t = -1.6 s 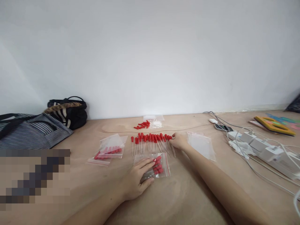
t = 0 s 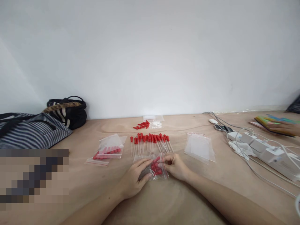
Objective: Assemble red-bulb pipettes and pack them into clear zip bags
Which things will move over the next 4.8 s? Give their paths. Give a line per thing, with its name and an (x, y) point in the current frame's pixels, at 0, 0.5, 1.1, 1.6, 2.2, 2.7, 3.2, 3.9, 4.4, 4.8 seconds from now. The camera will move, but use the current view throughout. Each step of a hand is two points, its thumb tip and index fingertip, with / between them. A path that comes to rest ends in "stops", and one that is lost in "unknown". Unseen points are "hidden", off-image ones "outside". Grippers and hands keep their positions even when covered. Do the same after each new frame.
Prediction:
clear zip bag with pipettes: (153, 167) (155, 169) (158, 172) (174, 176) (172, 165) (172, 165) (174, 165) (168, 159) (163, 156) (162, 153)
small bunch of red-bulb pipettes: (162, 142) (161, 141) (162, 138) (175, 137) (174, 137) (173, 138) (174, 138) (176, 140) stops
left hand: (149, 174)/(155, 161) (153, 177)/(160, 167) (154, 181)/(162, 170) (165, 175)/(176, 174) (163, 148)/(165, 144) (154, 150)/(156, 145) (168, 166)/(172, 156) (162, 169)/(163, 173) (160, 168)/(160, 164) (160, 160)/(160, 164)
right hand: (158, 166)/(156, 167) (163, 143)/(165, 140) (162, 143)/(159, 137) (173, 141)/(172, 138) (173, 142)/(172, 138) (171, 142)/(172, 138) (173, 146)/(173, 141) (173, 148)/(173, 149) (170, 168)/(164, 158) (168, 159)/(164, 155)

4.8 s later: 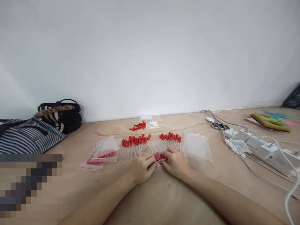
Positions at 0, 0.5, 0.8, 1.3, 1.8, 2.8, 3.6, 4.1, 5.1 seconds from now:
clear zip bag with pipettes: (159, 154) (159, 155) (160, 153) (159, 152) (159, 151) (158, 151) (157, 151) (161, 150) (107, 149)
left hand: (156, 162)/(157, 166) (155, 167)/(156, 163) (152, 164)/(152, 166) (152, 161)/(154, 161) (151, 161)/(152, 163) (157, 159)/(158, 162) (154, 159)/(156, 161) (150, 156)/(152, 151) (105, 147)/(101, 146)
right hand: (165, 161)/(161, 156) (167, 168)/(160, 157) (171, 162)/(168, 161) (171, 161)/(170, 160) (169, 160)/(171, 160) (164, 160)/(164, 160) (167, 161)/(167, 160) (174, 157)/(174, 160) (170, 162)/(170, 158)

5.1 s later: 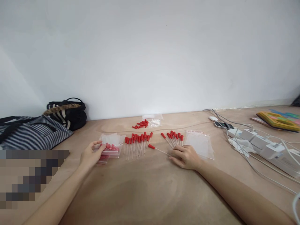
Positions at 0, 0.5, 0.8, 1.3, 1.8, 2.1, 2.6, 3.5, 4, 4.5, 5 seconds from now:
clear zip bag: (112, 139) (108, 139) (107, 139) (132, 146) (142, 163) (142, 165) (142, 166) (138, 171) stops
red-bulb pipette: (158, 149) (157, 150) (156, 149) (160, 149) (165, 140) (166, 137) (174, 144) (168, 152) (168, 153) (165, 156) (157, 168)
right hand: (171, 159)/(171, 156) (160, 153)/(163, 153) (161, 151)/(164, 153) (166, 150)/(168, 150) (171, 142)/(169, 142) (165, 144)/(165, 144) (168, 144)/(173, 140) (171, 145)/(174, 143) (170, 147)/(173, 144) (167, 151)/(170, 148) (163, 164)/(161, 160)

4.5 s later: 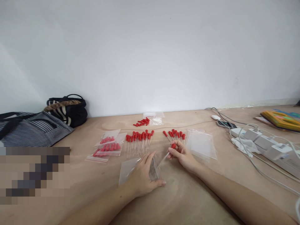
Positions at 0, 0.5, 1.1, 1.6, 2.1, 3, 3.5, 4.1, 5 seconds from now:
clear zip bag: (140, 171) (140, 170) (146, 164) (145, 163) (146, 164) (145, 163) (145, 163) (151, 162) (151, 162)
red-bulb pipette: (167, 155) (158, 166) (153, 165) (152, 165) (152, 165) hidden hidden hidden hidden
red-bulb pipette: (168, 137) (168, 137) (168, 137) (165, 135) (168, 138) (158, 161) (153, 165) hidden hidden
red-bulb pipette: hidden hidden hidden hidden hidden (183, 142) (183, 142) (183, 140) (175, 147)
left hand: (163, 184)/(157, 153) (156, 186)/(155, 157) (159, 176)/(159, 157) (156, 174)/(157, 158) (152, 174)/(155, 159) (151, 174)/(155, 158) (151, 174)/(156, 159) (158, 175)/(164, 166) (154, 181)/(162, 172)
right hand: (169, 149)/(171, 146) (165, 163)/(162, 158) (162, 160)/(165, 157) (165, 134)/(165, 134) (167, 130)/(166, 131) (165, 155)/(167, 153) (157, 163)/(158, 164) (176, 135)/(180, 136) (178, 140)/(180, 137)

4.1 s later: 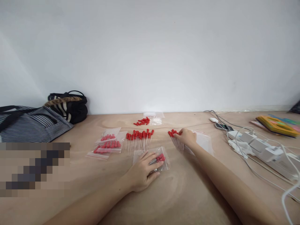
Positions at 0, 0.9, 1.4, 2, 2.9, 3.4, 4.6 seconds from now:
red-bulb pipette: (183, 140) (175, 146) (177, 147) (162, 161) hidden hidden hidden
red-bulb pipette: hidden hidden hidden (183, 142) (182, 141) (182, 142) (172, 149)
left hand: (157, 173)/(164, 165) (154, 179)/(161, 171) (154, 179)/(161, 170) (154, 179)/(162, 170) (154, 178)/(162, 169) (153, 179)/(160, 169) (153, 180)/(161, 168)
right hand: (176, 135)/(179, 137) (178, 140)/(180, 137) (180, 139)/(183, 137) (168, 162)/(166, 160) (177, 139)/(177, 138) (180, 136)/(181, 138) (178, 136)/(177, 140)

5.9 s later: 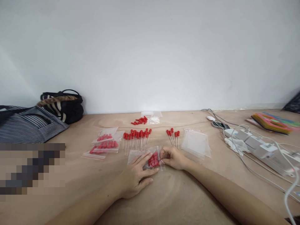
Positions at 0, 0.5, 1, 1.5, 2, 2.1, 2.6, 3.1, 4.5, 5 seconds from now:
clear zip bag: (147, 160) (146, 159) (148, 159) (148, 159) (148, 159) (148, 159) (148, 159) (148, 161) (165, 163) (163, 153)
red-bulb pipette: (178, 138) (178, 138) (179, 139) (179, 141) (172, 148) (171, 148) (163, 157) (157, 164) hidden hidden
left hand: (151, 180)/(160, 170) (150, 180)/(158, 164) (151, 181)/(160, 169) unknown
right hand: (160, 162)/(162, 160) (164, 151)/(164, 149) (176, 131)/(178, 135) (176, 135)/(178, 137) (177, 135)/(177, 137) (176, 136)/(176, 138) (169, 150)/(171, 148) (163, 164)/(165, 163) (174, 159)/(174, 154) (176, 156)/(176, 151)

